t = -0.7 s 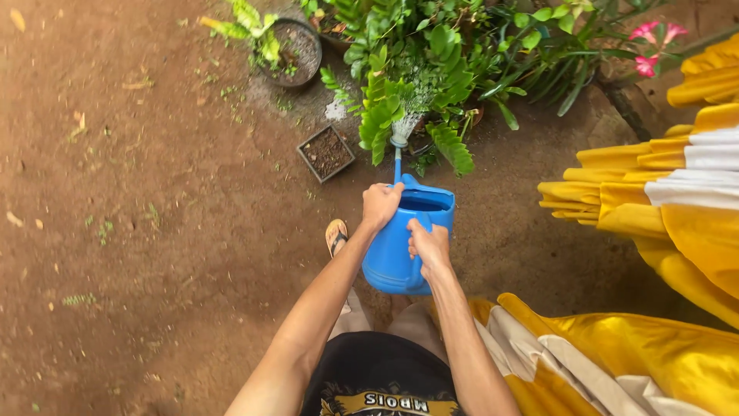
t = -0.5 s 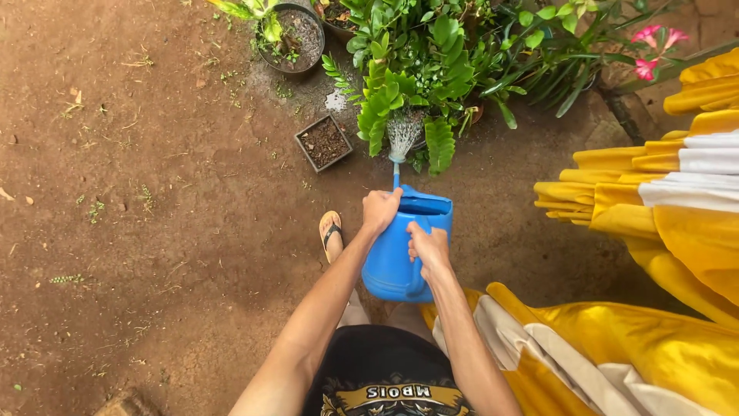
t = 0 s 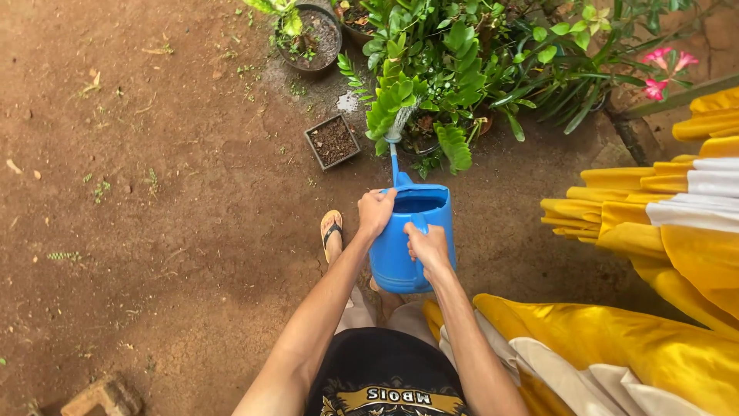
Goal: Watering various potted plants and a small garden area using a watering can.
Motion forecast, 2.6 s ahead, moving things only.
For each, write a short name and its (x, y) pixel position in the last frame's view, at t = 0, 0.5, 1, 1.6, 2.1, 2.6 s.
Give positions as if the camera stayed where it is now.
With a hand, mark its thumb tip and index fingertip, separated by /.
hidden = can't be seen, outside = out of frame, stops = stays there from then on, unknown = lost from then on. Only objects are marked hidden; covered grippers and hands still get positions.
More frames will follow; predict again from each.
blue plastic watering can: (411, 237) (393, 249) (386, 241) (405, 254) (389, 223) (357, 129)
left hand: (392, 191)/(389, 202) (361, 216)/(363, 228) (355, 209)/(357, 222) (372, 223)/(372, 232) (357, 187)/(358, 199) (324, 79)/(328, 98)
right hand: (405, 228)/(408, 238) (381, 242)/(386, 251) (371, 237)/(375, 247) (388, 246)/(395, 257) (375, 212)/(381, 222) (341, 109)/(345, 123)

